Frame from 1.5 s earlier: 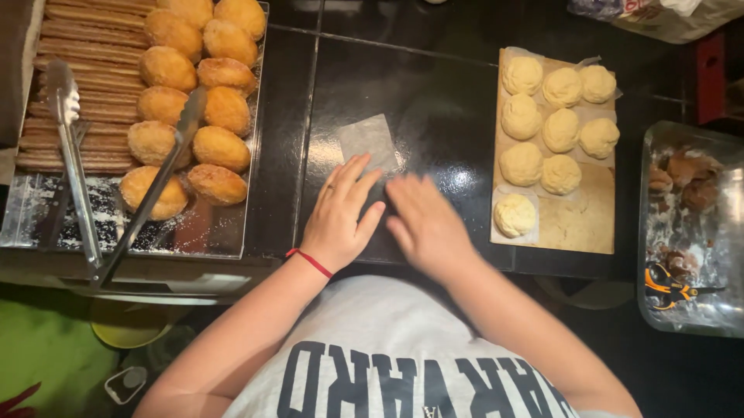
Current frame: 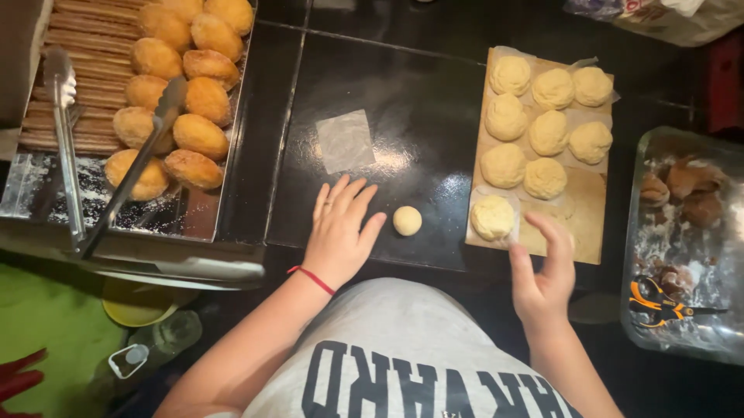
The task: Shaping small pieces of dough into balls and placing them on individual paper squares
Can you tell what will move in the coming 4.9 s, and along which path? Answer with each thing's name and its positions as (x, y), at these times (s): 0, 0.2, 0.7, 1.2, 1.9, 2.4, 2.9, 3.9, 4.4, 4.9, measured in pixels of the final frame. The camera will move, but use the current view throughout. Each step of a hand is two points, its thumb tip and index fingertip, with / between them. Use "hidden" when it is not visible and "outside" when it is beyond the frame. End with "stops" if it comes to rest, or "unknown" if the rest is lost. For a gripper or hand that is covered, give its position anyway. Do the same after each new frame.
pale dough piece: (493, 217) (493, 217) (493, 217) (493, 217) (493, 216) (519, 233) (542, 251) (506, 262) (440, 258) (457, 233)
paper square with rounded corner: (492, 226) (492, 226) (492, 226) (492, 226) (482, 228) (513, 235) (534, 252) (494, 266) (427, 263) (347, 199)
left hand: (383, 215)/(374, 188) (442, 235)/(435, 196) (402, 196)/(392, 155) (439, 182)/(438, 135) (424, 193)/(423, 151) (470, 197)/(478, 150) (452, 255)/(466, 219) (410, 162)/(411, 155) (416, 250)/(413, 262) (324, 196)/(308, 201)
right hand: (513, 248)/(532, 216) (537, 280)/(548, 257) (542, 282)/(550, 263) (515, 262)/(525, 240) (475, 232)/(509, 195) (502, 250)/(534, 213) (535, 264)/(561, 233) (507, 278)/(508, 243) (442, 281)/(446, 239) (479, 237)/(459, 214)

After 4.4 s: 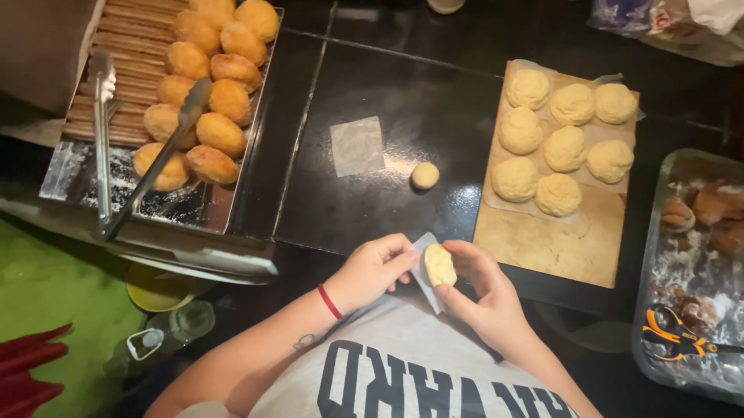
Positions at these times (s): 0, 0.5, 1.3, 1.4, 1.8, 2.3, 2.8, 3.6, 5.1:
pale dough piece: (439, 266) (458, 243) (448, 242) (452, 249) (445, 254) (437, 272) (440, 277) (453, 268) (445, 256)
paper square with rounded corner: (427, 271) (353, 202) stops
left hand: (416, 256)/(413, 268) (331, 197)/(315, 201) (439, 238)/(449, 233) (443, 242)/(455, 240) (454, 287)/(453, 237) (440, 267)/(450, 242) (437, 271)/(462, 256) (459, 271)/(468, 259) (446, 229)/(467, 237)
right hand: (438, 289)/(447, 247) (480, 248)/(461, 223) (466, 273)/(469, 239) (468, 272)/(467, 250) (452, 284)/(455, 266) (443, 300)/(450, 277) (452, 307)/(452, 277) (457, 294)/(487, 281) (452, 279)/(467, 257)

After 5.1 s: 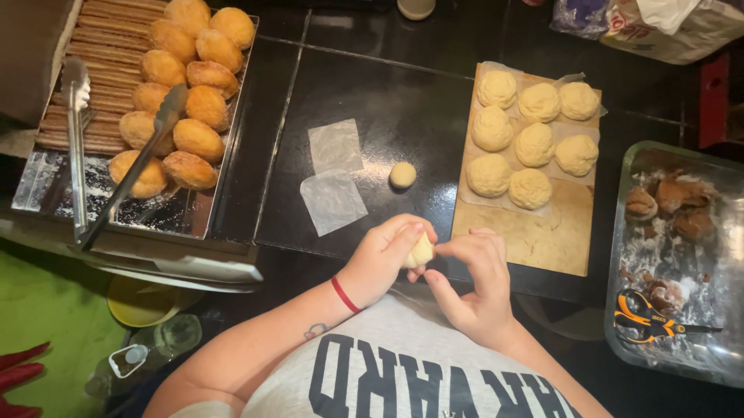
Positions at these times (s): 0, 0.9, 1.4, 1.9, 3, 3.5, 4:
pale dough piece: (418, 250) (409, 246) (402, 238) (385, 258) hidden hidden (415, 247)
paper square with rounded corner: (334, 201) (334, 201) (334, 201) (334, 201) (298, 178) (294, 183) (294, 183)
left hand: (419, 223)/(439, 231) (420, 220)/(435, 230) (400, 216)/(422, 215) (397, 236)/(421, 229) (329, 225)/(305, 178) (357, 221)/(349, 184) (408, 186)/(406, 162)
right hand: (424, 271)/(437, 249) (426, 254)/(446, 222) (401, 251)/(404, 221) (405, 246)/(375, 246) (396, 267)/(389, 242) (391, 254)/(385, 228) (408, 260)/(417, 235)

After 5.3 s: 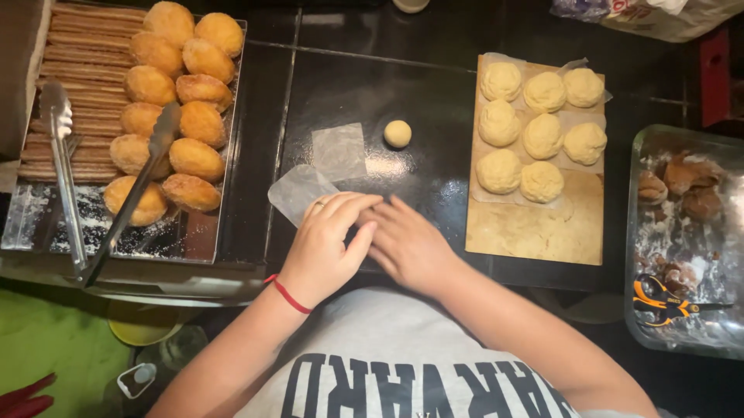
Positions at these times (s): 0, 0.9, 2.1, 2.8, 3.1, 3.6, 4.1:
left hand: (373, 226)/(378, 201) (461, 227)/(464, 187) (443, 223)/(446, 185) (390, 264)/(414, 237) (446, 214)/(443, 172) (458, 217)/(454, 172) (455, 221)/(459, 187)
right hand: (363, 251)/(356, 222) (525, 296)/(555, 258) (554, 296)/(579, 261) (552, 258)/(568, 225) (558, 264)/(575, 232) (565, 275)/(584, 245) (567, 282)/(586, 252)

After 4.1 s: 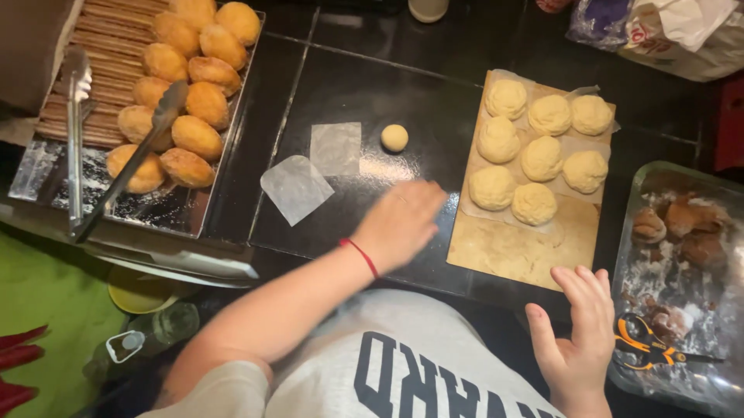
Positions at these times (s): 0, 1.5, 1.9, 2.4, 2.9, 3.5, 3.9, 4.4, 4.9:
pale dough piece: hidden hidden (373, 230) hidden hidden hidden hidden (380, 233) (391, 226)
left hand: (438, 230)/(446, 196) (393, 272)/(407, 241) (363, 235)/(382, 215) (373, 247)/(388, 245) (366, 257)/(396, 242) (402, 277)/(421, 267) (384, 257)/(388, 236) (392, 249)/(387, 216) (405, 234)/(401, 202)
right hand: (536, 305)/(558, 277) (521, 308)/(541, 281) (520, 306)/(539, 278) (518, 310)/(537, 282) (521, 312)/(541, 286) (524, 313)/(544, 287) (525, 319)/(544, 293) (520, 346)/(528, 323) (559, 355)/(558, 356)

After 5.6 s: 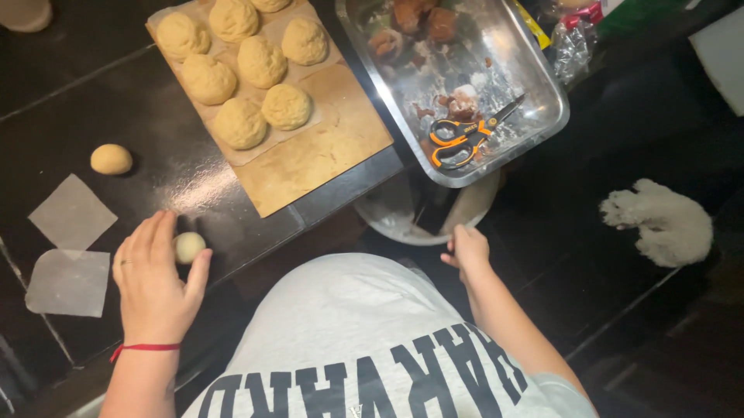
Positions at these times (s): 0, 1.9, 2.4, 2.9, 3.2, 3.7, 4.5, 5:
pale dough piece: (188, 247) (115, 256) (100, 267) (60, 338) (79, 326) (62, 321) stops
cup of flour: hidden (471, 199) (418, 227) (175, 192) (156, 182) (134, 182) (135, 169) (113, 86)
white plastic bucket: (425, 209) (363, 226) stops
left hand: (205, 254)/(172, 216) (145, 263)/(116, 234) (131, 275)/(103, 250) (102, 338)/(65, 319) (120, 325)/(79, 303) (136, 324)/(46, 300) (89, 352)/(16, 339) (90, 350)/(22, 337)
right hand: (457, 234)/(450, 240) (498, 207)/(495, 218) (442, 216)/(438, 208) (193, 152)/(176, 133) (157, 135)/(148, 124) (132, 135)/(116, 127) (133, 117)/(115, 112) (150, 78)/(149, 82)

